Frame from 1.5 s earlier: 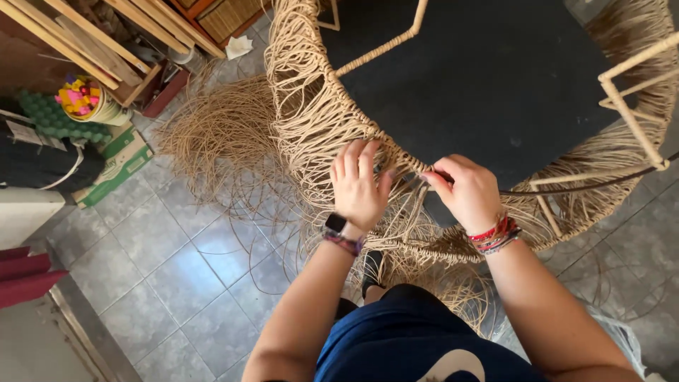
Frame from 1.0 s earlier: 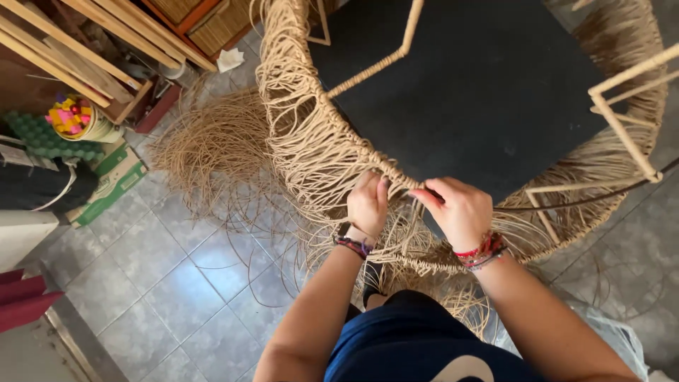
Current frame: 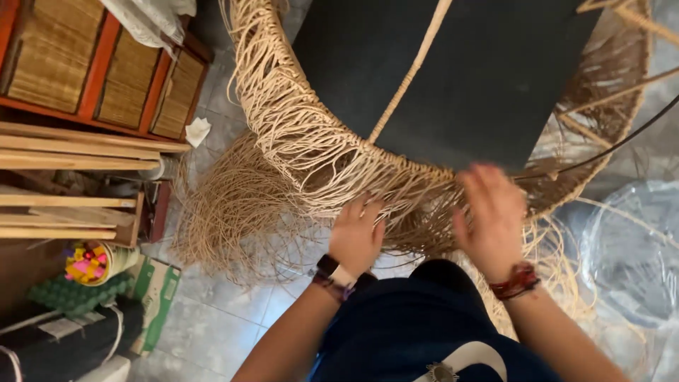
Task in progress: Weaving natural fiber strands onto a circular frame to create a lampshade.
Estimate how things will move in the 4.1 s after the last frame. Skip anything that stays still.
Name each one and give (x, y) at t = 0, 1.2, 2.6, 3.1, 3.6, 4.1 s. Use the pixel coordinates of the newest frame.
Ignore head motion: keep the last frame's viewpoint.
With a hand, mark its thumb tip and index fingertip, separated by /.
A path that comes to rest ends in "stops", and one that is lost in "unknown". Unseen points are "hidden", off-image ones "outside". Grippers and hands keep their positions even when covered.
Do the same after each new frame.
left hand: (384, 222)/(381, 203) (374, 153)/(360, 163) (399, 157)/(399, 158) (404, 154)/(412, 158) (409, 155)/(422, 160) (419, 154)/(434, 163)
right hand: (453, 209)/(459, 173) (390, 218)/(392, 185) (398, 216)/(400, 188) (425, 219)/(427, 192) (428, 218)/(428, 191) (431, 219)/(429, 197)

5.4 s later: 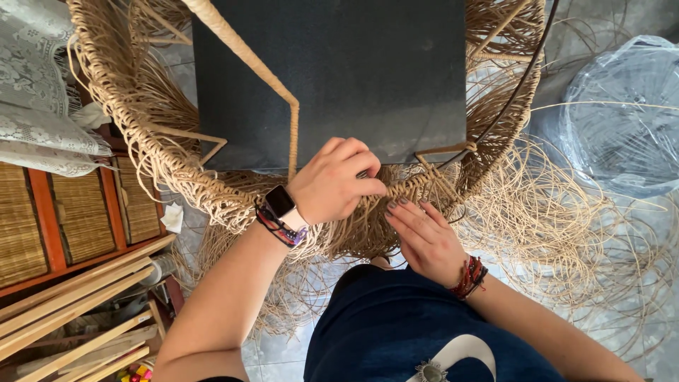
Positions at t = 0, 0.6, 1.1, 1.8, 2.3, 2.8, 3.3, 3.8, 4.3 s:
long tan fiber strand: hidden hidden hidden hidden hidden hidden hidden (641, 281) outside
left hand: (358, 184)/(375, 191) (375, 179)/(393, 187) (384, 174)/(401, 182) (405, 165)/(428, 171) (453, 210)/(472, 209) (668, 307)/outside (626, 285)/(632, 290) (626, 268)/(641, 281) outside
right hand: (400, 235)/(387, 219) (402, 235)/(388, 220) (403, 235)/(389, 220) (404, 236)/(389, 221) (469, 249)/(464, 226) (640, 305)/(644, 285) (589, 228)/(592, 222) (649, 272)/(636, 277) outside

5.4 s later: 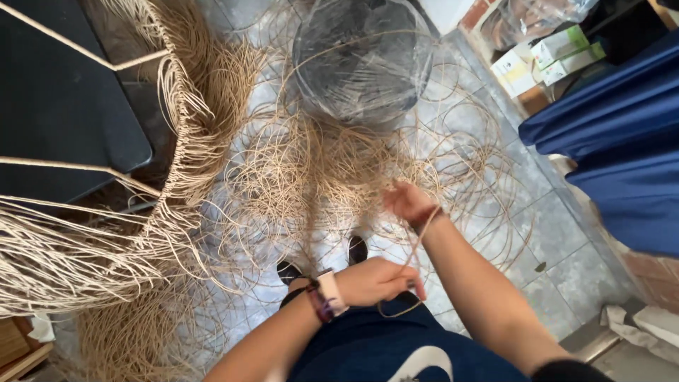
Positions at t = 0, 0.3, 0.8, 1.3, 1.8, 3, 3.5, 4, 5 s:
long tan fiber strand: (414, 253) (409, 204) (394, 211) (407, 221) (399, 205) (394, 198) (395, 227) (394, 192) (395, 210)
left hand: (405, 278)/(418, 287) (373, 203)/(392, 208) (397, 219)/(401, 229) (385, 192)/(401, 197) (401, 240)/(417, 239) (404, 221)/(411, 235) (377, 160)/(393, 164) (368, 181)/(381, 179) (371, 184)/(387, 179)
right hand: (394, 181)/(380, 191) (436, 193)/(420, 190) (404, 191)/(381, 213) (422, 226)/(414, 238) (413, 169)/(405, 169) (422, 157)/(395, 166) (417, 248)/(401, 244) (407, 189)/(398, 185) (404, 216)/(403, 231)

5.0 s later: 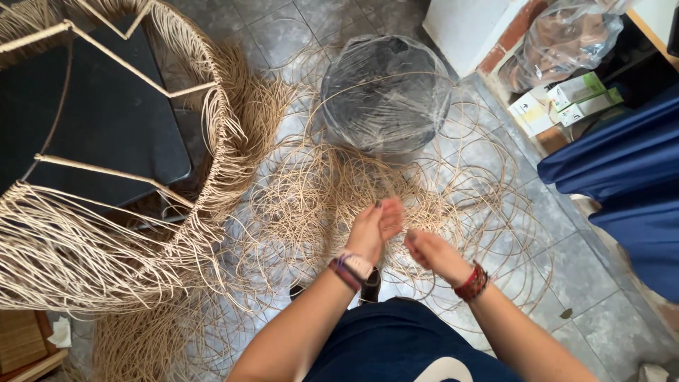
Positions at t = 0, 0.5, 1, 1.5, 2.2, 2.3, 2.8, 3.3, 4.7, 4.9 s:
long tan fiber strand: (403, 229) (389, 206) (390, 214) (387, 239) (407, 261) (396, 246) (309, 260) (180, 281) (85, 212) (79, 209)
left hand: (381, 203)/(397, 199) (388, 214)/(402, 219) (379, 212)/(395, 197) (359, 205)/(378, 217) (373, 275)/(378, 267) (326, 266)/(334, 257) (255, 306)/(265, 291) (138, 337)/(152, 317) (92, 248)/(97, 256) (95, 210)/(91, 212)
right hand: (412, 235)/(410, 250) (407, 205)/(391, 198) (391, 223)/(390, 244) (403, 253)/(386, 268) (425, 264)/(422, 266) (463, 254)/(460, 255) (352, 259)/(354, 252) (216, 266)/(224, 262) (71, 168)/(85, 175) (83, 197)/(79, 211)

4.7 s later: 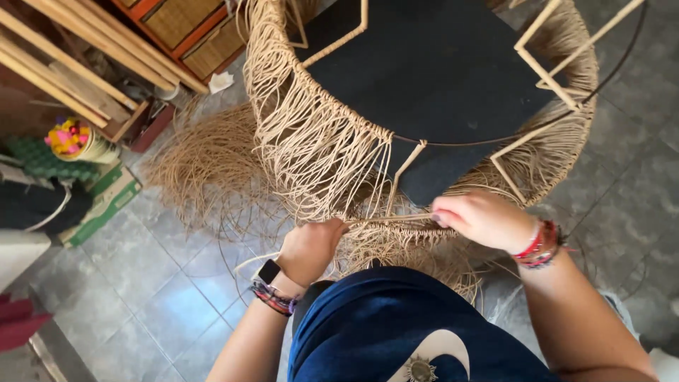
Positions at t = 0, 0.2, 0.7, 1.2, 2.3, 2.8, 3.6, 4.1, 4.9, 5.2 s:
long tan fiber strand: (388, 220) (392, 220) (397, 207) (409, 162) (422, 158) (409, 166) (399, 183) (392, 172) (398, 173) (397, 170)
left hand: (351, 225)/(344, 230) (398, 238)/(393, 229) (365, 218)/(369, 228) (420, 210)/(425, 199) (419, 159)/(419, 157) (411, 199)/(412, 203) (410, 229)/(416, 233) (406, 222)/(417, 219) (408, 236)/(406, 258) (407, 224)/(413, 234)
right hand: (438, 212)/(429, 215) (408, 225)/(390, 218) (442, 202)/(430, 201) (456, 142)/(432, 145) (426, 182)/(426, 181) (420, 179)/(415, 181) (407, 172)/(405, 178) (400, 175)/(396, 174) (403, 182)/(395, 181) (399, 180)/(392, 179)

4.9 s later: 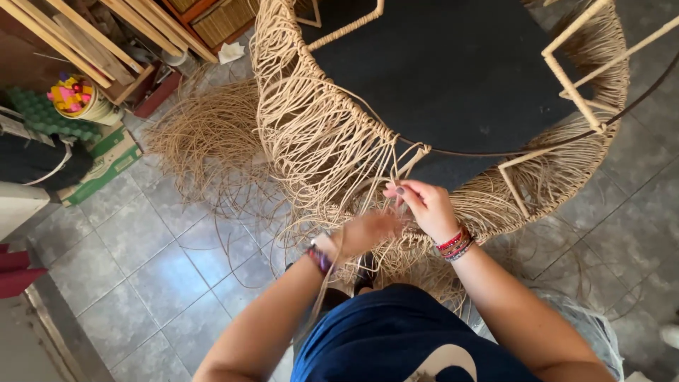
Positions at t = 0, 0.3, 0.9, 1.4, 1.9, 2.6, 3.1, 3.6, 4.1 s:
long tan fiber strand: (395, 178) (394, 174) (393, 171) (394, 170) (401, 168) (402, 139) (392, 156) (385, 183) (333, 202)
left hand: (397, 245)/(392, 267) (398, 232)/(402, 243) (393, 229)/(394, 238) (385, 251)/(383, 254) (375, 177)/(386, 158) (366, 46)/(373, 77) (378, 113)/(395, 142) (389, 247)/(385, 246) (270, 241)/(284, 226)
right hand: (398, 189)/(390, 186) (395, 186)/(387, 184) (390, 186)/(386, 181) (394, 186)/(388, 181) (399, 185)/(389, 191) (411, 194)/(397, 190) (394, 215)/(388, 218) (405, 149)/(405, 141) (424, 210)/(436, 185)

